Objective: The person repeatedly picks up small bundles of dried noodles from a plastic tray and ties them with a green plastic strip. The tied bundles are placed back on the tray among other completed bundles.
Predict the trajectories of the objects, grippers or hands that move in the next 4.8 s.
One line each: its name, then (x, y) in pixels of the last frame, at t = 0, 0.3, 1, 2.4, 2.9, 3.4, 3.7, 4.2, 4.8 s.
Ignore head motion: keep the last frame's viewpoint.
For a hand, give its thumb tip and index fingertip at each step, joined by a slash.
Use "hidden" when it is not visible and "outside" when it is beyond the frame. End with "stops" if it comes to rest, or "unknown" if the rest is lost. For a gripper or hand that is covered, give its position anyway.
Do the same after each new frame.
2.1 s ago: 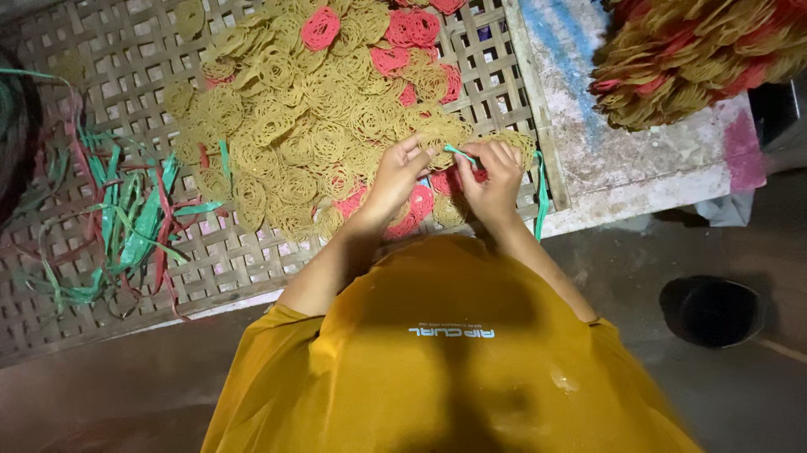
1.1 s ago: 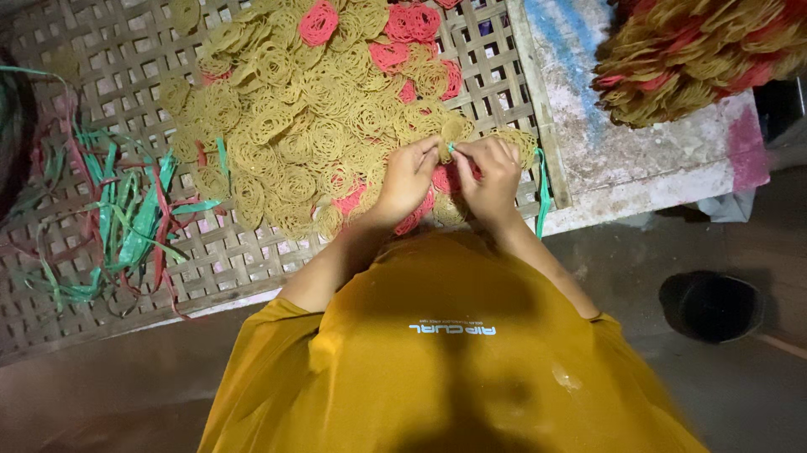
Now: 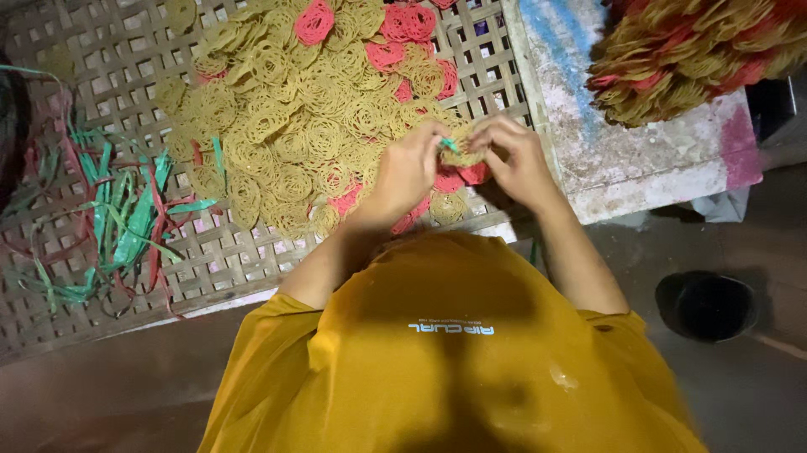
green plastic strip threaded with noodle discs: (479, 157) (463, 144) (441, 154) (440, 152) (447, 157) (454, 155) (452, 144) (444, 117) (404, 143)
yellow noodle disc: hidden hidden (357, 118) (392, 141) (437, 147) (448, 148) hidden hidden hidden
yellow noodle disc: hidden hidden hidden hidden hidden hidden (390, 117) (386, 84) (392, 135)
left hand: (438, 140)/(446, 135) (429, 125)/(433, 119) (337, 115)/(350, 108) (385, 142)/(390, 137) (407, 137)/(410, 133) (403, 109)/(420, 82) (383, 76)/(391, 69) (370, 94)/(378, 82) (366, 119)/(373, 113)
right hand: (481, 151)/(474, 146) (465, 154)/(457, 129) (407, 143)/(406, 134) (397, 145)/(405, 131) (456, 152)/(447, 151) (468, 126)/(464, 119) (451, 113)/(449, 102) (393, 96)/(395, 88) (426, 132)/(412, 127)

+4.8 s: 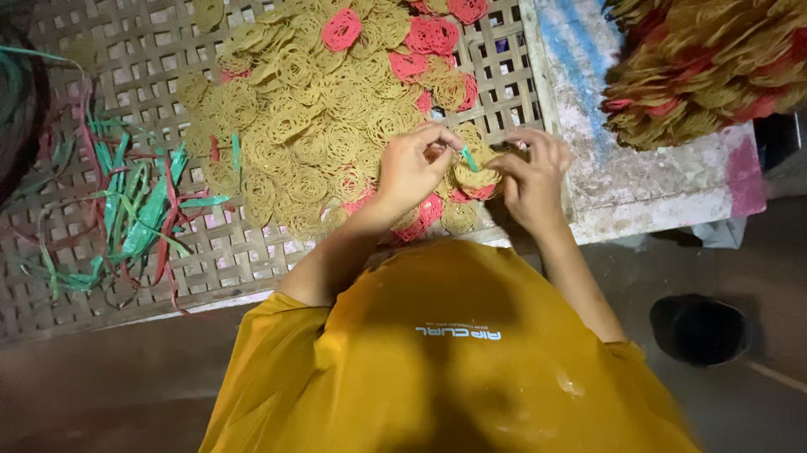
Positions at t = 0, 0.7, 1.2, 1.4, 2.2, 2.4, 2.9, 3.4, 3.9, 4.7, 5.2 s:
green plastic strip threaded with noodle discs: (484, 175) (497, 192) (489, 194) (480, 192) (482, 195) (470, 196) (477, 204) (474, 199) (478, 210) (493, 207) (498, 173)
yellow noodle disc: hidden (423, 163) (417, 168) (426, 167) (470, 194) (459, 198) hidden hidden hidden hidden hidden
yellow noodle disc: hidden hidden hidden hidden hidden hidden (414, 180) (462, 192) (459, 211) (470, 207) hidden
yellow noodle disc: hidden hidden hidden hidden (440, 107) (440, 107) (440, 107) (440, 107) (440, 107) (444, 118) (437, 146)
left hand: (452, 151)/(459, 146) (422, 162)/(433, 148) (407, 176)/(418, 143) (415, 181)/(426, 145) (449, 189)/(460, 158) (405, 210)/(432, 187) (400, 186)/(416, 168) (446, 190)/(461, 177) (368, 161)/(380, 140) (437, 128)/(435, 92) (434, 152)/(437, 120)
right hand: (504, 165)/(494, 160) (469, 174)/(470, 166) (440, 184)/(441, 176) (432, 182)/(433, 175) (478, 177)/(478, 171) (470, 181)/(469, 175) (431, 196)/(434, 193) (490, 182)/(491, 163) (465, 193)/(464, 186) (487, 176)/(489, 173) (449, 152)/(455, 150)

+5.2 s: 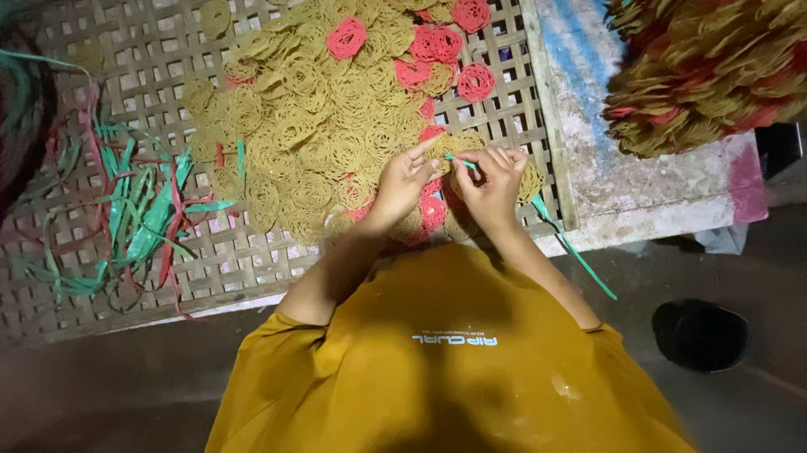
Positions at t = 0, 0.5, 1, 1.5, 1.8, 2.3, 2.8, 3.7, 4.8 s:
green plastic strip threaded with noodle discs: (499, 180) (497, 197) (504, 200) (505, 200) (505, 203) (514, 216) (502, 206) (517, 201) (448, 208)
yellow noodle disc: (443, 152) (443, 162) (454, 165) (460, 178) (467, 182) (474, 210) hidden hidden hidden
left hand: (440, 159)/(444, 129) (441, 180)/(444, 150) (438, 180)/(449, 151) (449, 175)/(459, 163) (450, 182)/(462, 166) (470, 204)/(476, 183) (446, 190)/(457, 191) (458, 182)/(469, 186) (318, 186)/(318, 149)
right hand: (455, 160)/(460, 159) (453, 177)/(458, 176) (456, 176)/(461, 175) (466, 186)/(469, 171) (479, 197)/(479, 192) (478, 202)/(483, 195) (529, 205)/(520, 194) (521, 234)/(508, 216) (444, 191)/(442, 188)

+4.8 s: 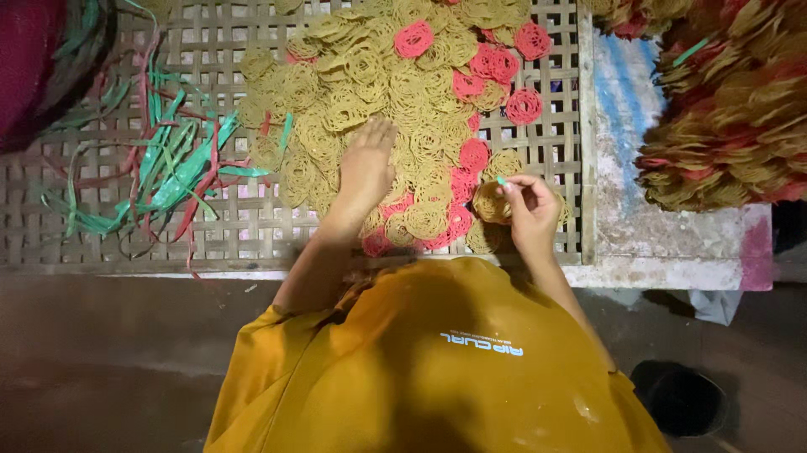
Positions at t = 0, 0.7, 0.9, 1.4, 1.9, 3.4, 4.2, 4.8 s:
green plastic strip threaded with noodle discs: (507, 203) (555, 212) (555, 214) (533, 210) (523, 209) (536, 208) (538, 208) (547, 215)
yellow noodle disc: hidden (483, 178) (492, 182) (514, 205) (513, 207) hidden hidden hidden
left hand: (384, 159)/(394, 124) (465, 173)/(474, 166) (475, 184)/(485, 174) (495, 190)/(503, 185) (430, 86)/(433, 66) (528, 184)/(539, 176) (479, 148)/(490, 141) (487, 173)/(505, 157)
right hand: (507, 186)/(505, 182) (507, 190)/(511, 187) (506, 191)/(511, 188) (530, 200)/(526, 191) (528, 196)/(525, 188) (543, 193)/(548, 180) (526, 185)/(531, 180) (518, 186)/(524, 188)

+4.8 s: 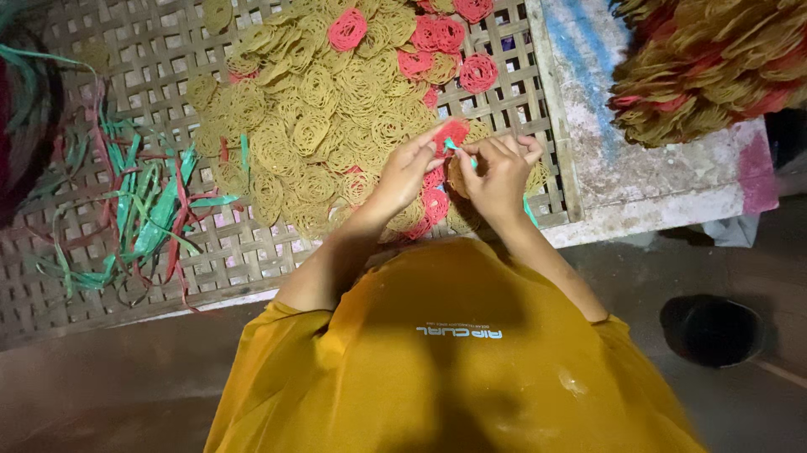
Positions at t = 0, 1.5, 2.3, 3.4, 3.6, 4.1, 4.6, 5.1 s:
green plastic strip threaded with noodle discs: (497, 175) (480, 175) (476, 177) (496, 186) (495, 189) (479, 185) (508, 186) (492, 188)
pink noodle disc: (449, 136) (461, 162) (468, 176) hidden hidden hidden hidden hidden
pink noodle disc: hidden hidden (428, 165) (436, 160) (436, 166) (453, 178) hidden hidden
left hand: (430, 144)/(447, 122) (444, 151)/(450, 142) (417, 171)/(410, 160) (425, 165)/(435, 153) (420, 171)/(436, 157) (424, 165)/(422, 160) (444, 195)/(454, 173) (452, 173)/(452, 172)
right hand: (459, 151)/(466, 152) (479, 169)/(475, 165) (475, 157)/(472, 153) (445, 170)/(450, 167) (445, 169)/(451, 169) (468, 186)/(461, 178) (442, 188)/(436, 181) (402, 214)/(397, 207)

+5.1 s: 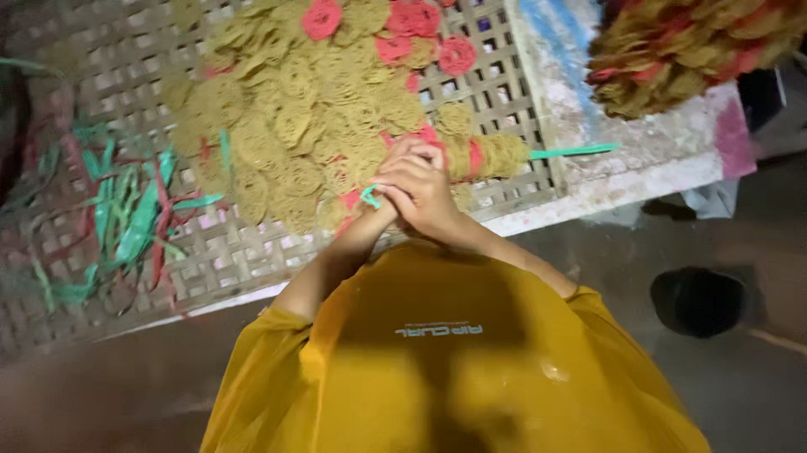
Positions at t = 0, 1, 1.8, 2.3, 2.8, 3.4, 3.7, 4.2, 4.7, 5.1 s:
green plastic strip threaded with noodle discs: (472, 157) (406, 164) (423, 163) (418, 159) (437, 157) (431, 159) (427, 157) (427, 158) (431, 156) (437, 155)
yellow noodle disc: hidden (322, 140) (352, 172) (377, 172) hidden hidden hidden hidden hidden hidden
yellow noodle disc: hidden hidden hidden hidden hidden (260, 107) (244, 112) (343, 139) (360, 149) hidden
left hand: (432, 148)/(431, 147) (310, 140)/(312, 117) (349, 173)/(360, 158) (358, 159)/(366, 155) (277, 86)/(269, 70) (266, 125)/(241, 89) (243, 113)/(228, 86) (342, 155)/(340, 121) (348, 161)/(361, 149) (332, 140)/(333, 112)
right hand: (382, 187)/(376, 180) (347, 160)/(344, 150) (358, 175)/(352, 160) (408, 166)/(400, 140) (390, 151)/(390, 150) (371, 148)/(370, 149) (369, 148)/(369, 149) (364, 147)/(365, 146) (367, 151)/(368, 151) (384, 135)/(386, 135)

